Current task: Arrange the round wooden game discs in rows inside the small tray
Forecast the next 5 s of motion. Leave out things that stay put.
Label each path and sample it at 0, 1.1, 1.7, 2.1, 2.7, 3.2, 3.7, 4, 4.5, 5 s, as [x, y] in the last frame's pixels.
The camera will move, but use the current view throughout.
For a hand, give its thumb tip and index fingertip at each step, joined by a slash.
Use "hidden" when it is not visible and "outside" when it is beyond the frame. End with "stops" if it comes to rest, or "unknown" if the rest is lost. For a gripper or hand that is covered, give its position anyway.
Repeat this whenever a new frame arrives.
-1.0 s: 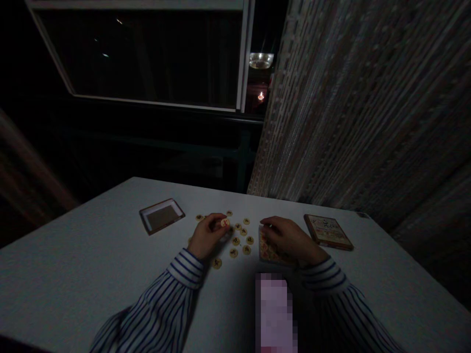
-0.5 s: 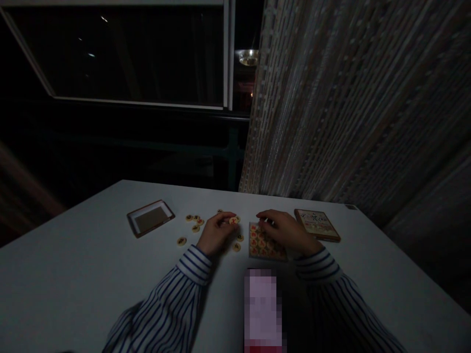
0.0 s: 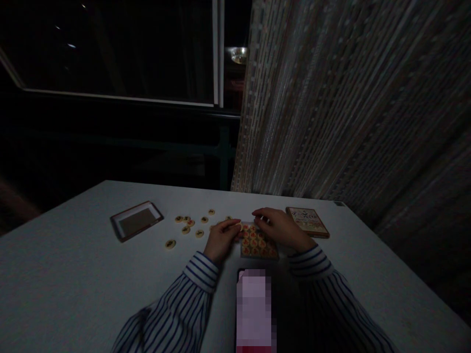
round wooden disc with red character: [240, 227] [243, 227] [255, 219] [262, 218] [262, 223] [262, 225] stops
left hand: [243, 225]/[241, 221] [243, 226]/[242, 225] [240, 229]/[242, 227] [242, 235]/[246, 232] [241, 237]/[246, 236] stops
right hand: [257, 220]/[251, 215] [245, 231]/[242, 225] [257, 224]/[254, 216] [262, 222]/[260, 216] [264, 227]/[264, 222] [262, 228]/[265, 228] stops

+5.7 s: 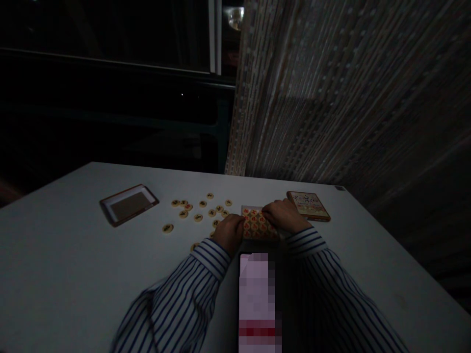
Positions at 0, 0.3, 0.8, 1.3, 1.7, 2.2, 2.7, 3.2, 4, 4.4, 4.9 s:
right hand: [264, 213]/[267, 215] [265, 213]/[266, 214] [265, 213]/[266, 216] [264, 213]/[266, 216] [264, 213]/[266, 216] [265, 213]/[266, 215] [269, 208]/[270, 210] [273, 211]/[275, 212] [274, 211]/[275, 213] [274, 209]/[276, 211] [276, 210]/[274, 204]

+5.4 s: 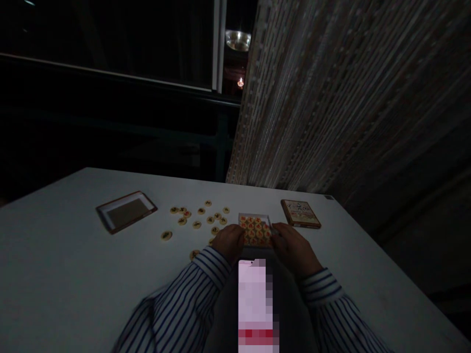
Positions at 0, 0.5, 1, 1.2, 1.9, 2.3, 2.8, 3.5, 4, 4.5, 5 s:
left hand: [242, 234]/[245, 233] [243, 236]/[246, 234] [242, 236]/[246, 234] [242, 236]/[246, 234] [241, 231]/[245, 229] [226, 217]/[228, 212] [185, 208]/[185, 204] [180, 213]/[186, 209] [181, 216]/[185, 209] [181, 217]/[185, 210] [177, 210]/[182, 202]
right hand: [276, 236]/[273, 224] [271, 242]/[267, 230] [272, 245]/[267, 232] [272, 247]/[266, 233] [274, 240]/[270, 230] [274, 238]/[271, 230] [279, 235]/[277, 229] [215, 211]/[212, 208] [190, 215]/[194, 214] [187, 215]/[190, 215] [181, 210]/[188, 209]

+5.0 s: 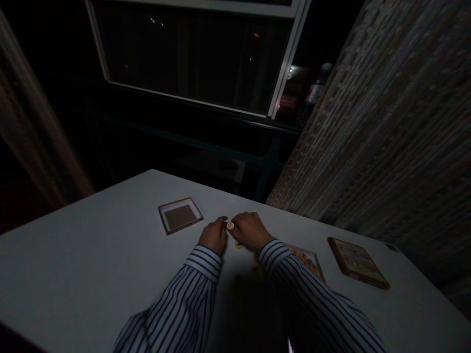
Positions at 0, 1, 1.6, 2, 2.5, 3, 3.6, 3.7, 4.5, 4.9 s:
round wooden disc with red character: [230, 226] [264, 240] [289, 254] [302, 259] [307, 257] [320, 252] [319, 246] [318, 248] [314, 256] [312, 257]
left hand: [225, 226]/[228, 218] [265, 240]/[261, 236] [293, 253]/[288, 249] [304, 257]/[302, 254] [305, 255]/[305, 253] [289, 260]/[291, 256] [287, 266]/[291, 264] stops
right hand: [230, 227]/[233, 227] [265, 250]/[265, 239] [292, 263]/[289, 253] [304, 268]/[300, 257] [311, 266]/[306, 255] [323, 259]/[318, 248] [322, 252]/[316, 243] [321, 253]/[315, 243] [318, 261]/[313, 254] [318, 261]/[313, 258]

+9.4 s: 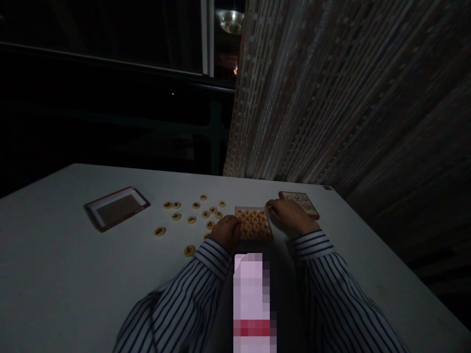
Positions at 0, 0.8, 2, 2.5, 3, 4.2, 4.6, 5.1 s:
round wooden disc with dark character: hidden hidden hidden hidden [224, 233] [240, 225] [259, 222] [260, 230]
left hand: [238, 226]/[242, 224] [237, 244]/[243, 236] [220, 223]/[223, 216] [222, 236]/[224, 228] [222, 235]/[224, 229] [240, 229]/[241, 220] [259, 228]/[259, 218] [260, 234]/[262, 227]
right hand: [270, 209]/[268, 209] [273, 243]/[270, 227] [274, 231]/[271, 227] [254, 230]/[252, 228] [256, 234]/[253, 232] [266, 232]/[262, 232] [273, 227]/[270, 228] [266, 232]/[265, 230]

